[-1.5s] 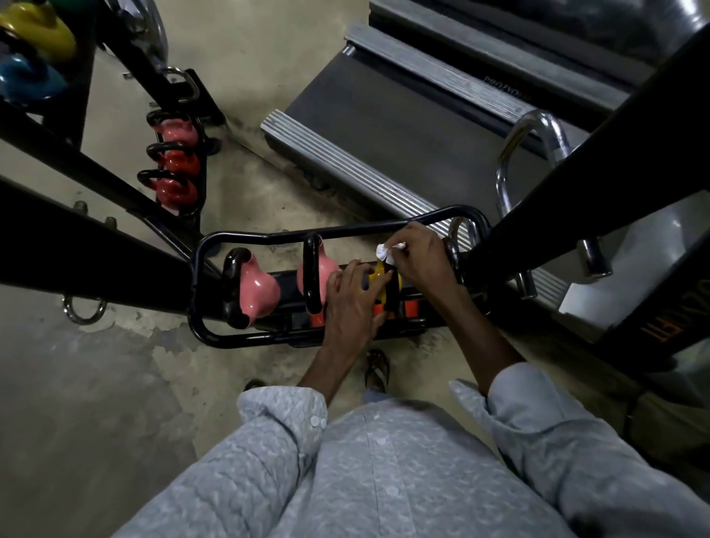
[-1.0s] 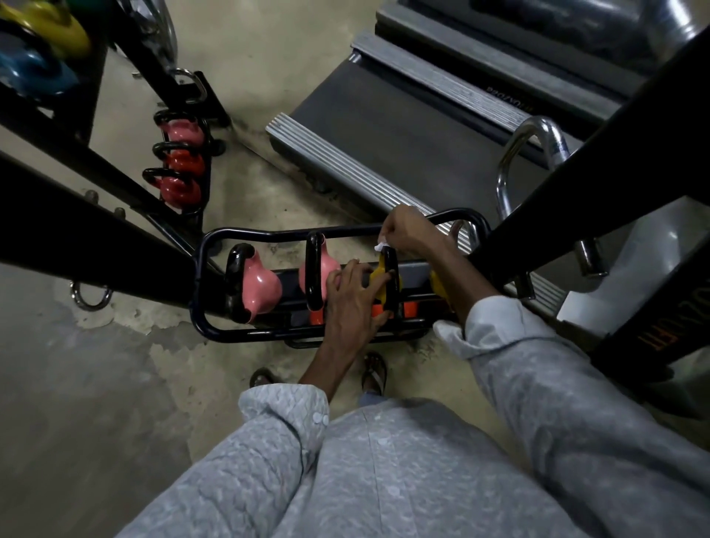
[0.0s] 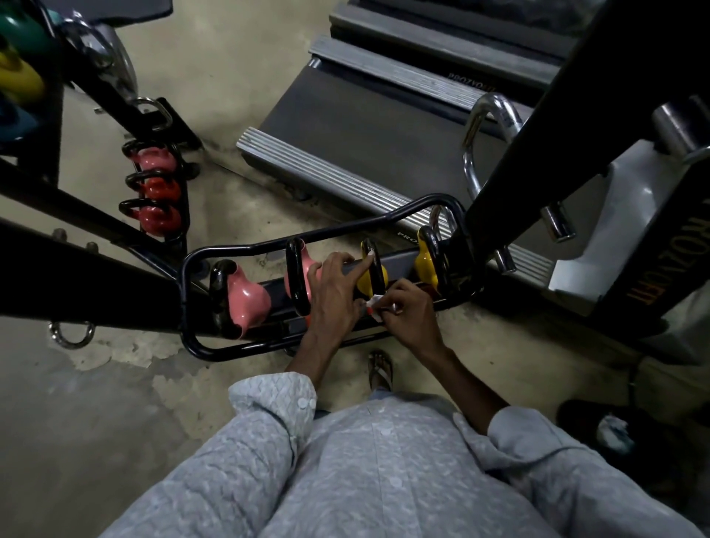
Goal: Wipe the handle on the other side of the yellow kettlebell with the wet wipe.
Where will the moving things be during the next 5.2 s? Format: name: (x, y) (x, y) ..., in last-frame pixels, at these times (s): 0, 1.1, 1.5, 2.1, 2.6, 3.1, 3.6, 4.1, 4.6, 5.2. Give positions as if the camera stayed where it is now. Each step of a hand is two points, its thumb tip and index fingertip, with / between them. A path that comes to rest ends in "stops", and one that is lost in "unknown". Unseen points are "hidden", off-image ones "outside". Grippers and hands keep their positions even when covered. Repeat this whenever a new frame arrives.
small white wet wipe: (375, 303) (378, 241) (380, 261) (383, 291) (364, 237) (361, 249) (366, 245) (379, 256) (373, 282) (393, 303)
left hand: (360, 306)/(365, 255) (377, 310)/(365, 256) (377, 310)/(364, 257) (377, 308)/(365, 256) (379, 307)/(364, 255) (379, 302)/(362, 255) (378, 301)/(360, 255) (384, 293)/(363, 238) (374, 300)/(364, 243) (371, 293)/(361, 244)
right hand: (374, 307)/(375, 306) (373, 243)/(373, 249) (371, 271)/(371, 274) (385, 288)/(387, 290) (369, 235)/(368, 236) (362, 244)/(365, 242) (369, 245)/(369, 247) (373, 258)/(370, 259) (374, 289)/(371, 283) (398, 301)/(396, 299)

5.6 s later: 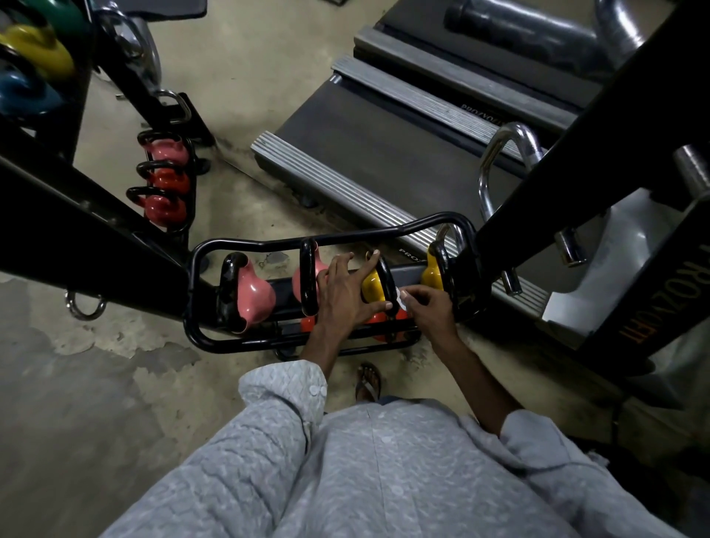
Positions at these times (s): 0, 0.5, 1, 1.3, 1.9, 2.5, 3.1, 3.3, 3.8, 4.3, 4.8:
small white wet wipe: (401, 298) (396, 296) (439, 268) (446, 245) (433, 247) (430, 253) (445, 275) (445, 289) (450, 300) (442, 261) (439, 244)
left hand: (389, 304)/(374, 251) (391, 305)/(374, 249) (398, 312)/(386, 256) (437, 317)/(439, 270) (441, 305)/(440, 273) (445, 303)/(441, 273) (440, 309)/(436, 254) (428, 304)/(436, 254) (438, 299)/(434, 250) (439, 301)/(429, 251) (435, 303)/(424, 252)
right hand: (402, 294)/(398, 293) (399, 298)/(388, 299) (446, 269)/(441, 264) (457, 246)/(451, 244) (436, 254)/(436, 253) (433, 255)/(437, 255) (455, 285)/(455, 275) (450, 297)/(455, 290) (459, 302)/(458, 295) (446, 265)/(445, 263) (435, 233)/(436, 254)

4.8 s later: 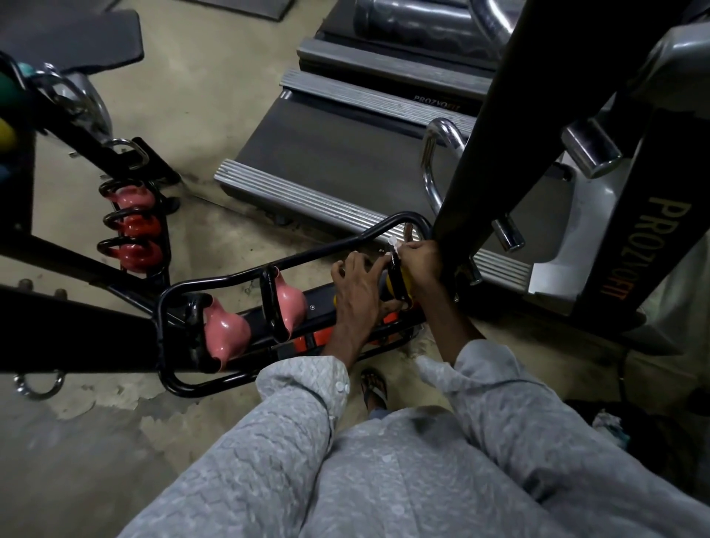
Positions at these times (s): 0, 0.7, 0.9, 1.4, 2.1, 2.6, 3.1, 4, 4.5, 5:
small white wet wipe: (398, 246) (415, 277) (416, 287) (394, 244) (392, 256) (409, 275) (410, 304) (418, 306) (396, 315) (340, 366)
left hand: (402, 305)/(383, 258) (408, 305)/(391, 256) (412, 306)/(395, 257) (394, 308)/(393, 270) (419, 302)/(381, 266) (399, 288)/(401, 246) (404, 289)/(400, 244) (411, 294)/(398, 246) (373, 309)/(363, 268) (302, 387)/(292, 355)
right hand: (391, 236)/(397, 256) (415, 285)/(413, 293) (418, 286)/(418, 292) (400, 242)/(399, 244) (395, 245)/(398, 250) (406, 279)/(404, 273) (416, 307)/(420, 301) (428, 307)/(424, 299) (405, 313)/(404, 306) (347, 365)/(344, 360)

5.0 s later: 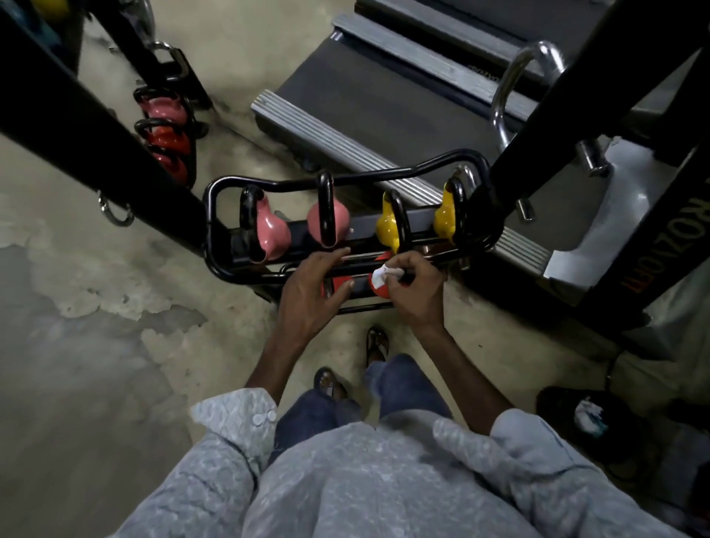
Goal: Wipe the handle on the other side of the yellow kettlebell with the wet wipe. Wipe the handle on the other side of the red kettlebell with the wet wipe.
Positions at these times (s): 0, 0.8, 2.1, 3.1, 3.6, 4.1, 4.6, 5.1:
small white wet wipe: (385, 275) (337, 274) (330, 254) (320, 254) (320, 258) (321, 266) (330, 303) (333, 307)
left hand: (350, 282)/(345, 251) (335, 306)/(324, 282) (330, 300)/(325, 278) (330, 300)/(324, 276) (331, 300)/(323, 277) (332, 302)/(313, 277) (325, 304)/(321, 274) (325, 307)/(322, 275)
right hand: (391, 275)/(390, 269) (341, 274)/(340, 272) (330, 254)/(330, 254) (320, 250)/(318, 250) (314, 262)/(316, 258) (322, 264)/(322, 261) (329, 299)/(326, 299) (335, 308)/(336, 304)

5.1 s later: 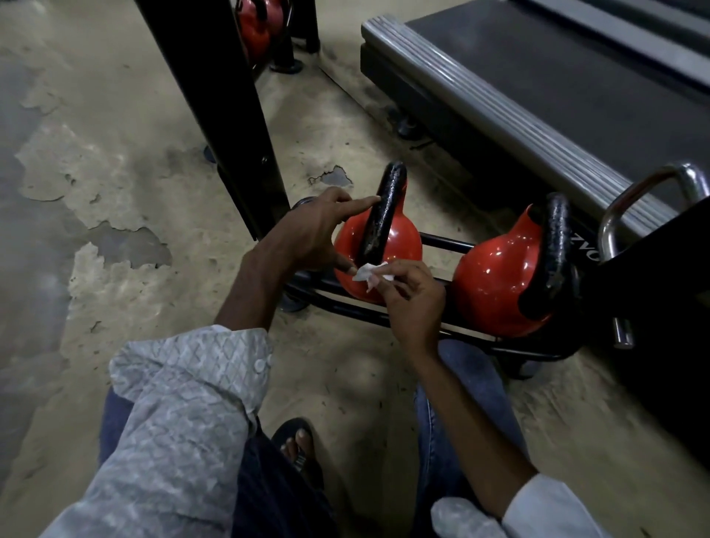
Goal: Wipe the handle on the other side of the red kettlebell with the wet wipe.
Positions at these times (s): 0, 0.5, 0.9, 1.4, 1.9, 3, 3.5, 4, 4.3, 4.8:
small white wet wipe: (369, 274) (385, 207) (394, 158) (380, 172) (377, 178) (400, 164) (379, 225) (360, 259) (374, 263) (389, 244)
left hand: (351, 272)/(373, 194) (363, 269)/(377, 201) (362, 267)/(376, 195) (362, 269)/(377, 196) (364, 265)/(359, 189) (362, 270)/(380, 185) (355, 275)/(378, 187) (350, 250)/(376, 189) (343, 251)/(376, 187) (360, 274)/(380, 186)
right hand: (374, 279)/(379, 271) (395, 209)/(399, 205) (399, 162)/(402, 160) (374, 157)/(386, 149) (371, 165)/(380, 157) (407, 173)/(401, 170) (386, 225)/(390, 227) (356, 253)/(363, 265) (380, 264)/(384, 262) (386, 250)/(375, 233)

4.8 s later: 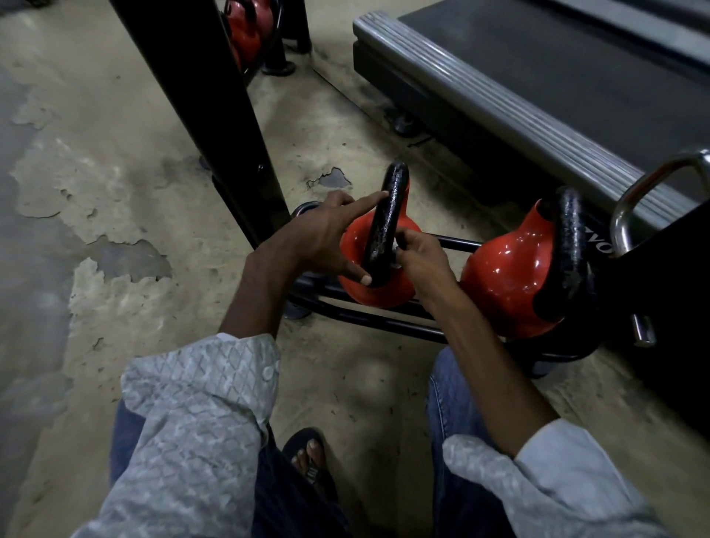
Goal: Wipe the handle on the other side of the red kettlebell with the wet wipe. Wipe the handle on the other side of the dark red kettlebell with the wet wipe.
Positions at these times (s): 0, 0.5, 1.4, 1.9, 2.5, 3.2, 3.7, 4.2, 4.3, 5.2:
small white wet wipe: (395, 249) (403, 217) (409, 168) (386, 254) (397, 161) (382, 218) (370, 269) (391, 277) (412, 267) (578, 192)
left hand: (367, 282)/(383, 189) (371, 279)/(383, 189) (370, 279)/(384, 186) (370, 278)/(383, 185) (370, 280)/(384, 184) (368, 270)/(344, 188) (367, 264)/(382, 187) (364, 273)/(385, 188) (376, 279)/(387, 191) (557, 316)/(565, 239)
right hand: (392, 254)/(380, 238) (397, 225)/(388, 220) (404, 166)/(406, 172) (391, 250)/(396, 247) (406, 154)/(408, 155) (360, 213)/(358, 202) (364, 263)/(369, 263) (393, 280)/(397, 272) (414, 269)/(418, 260) (566, 190)/(563, 196)

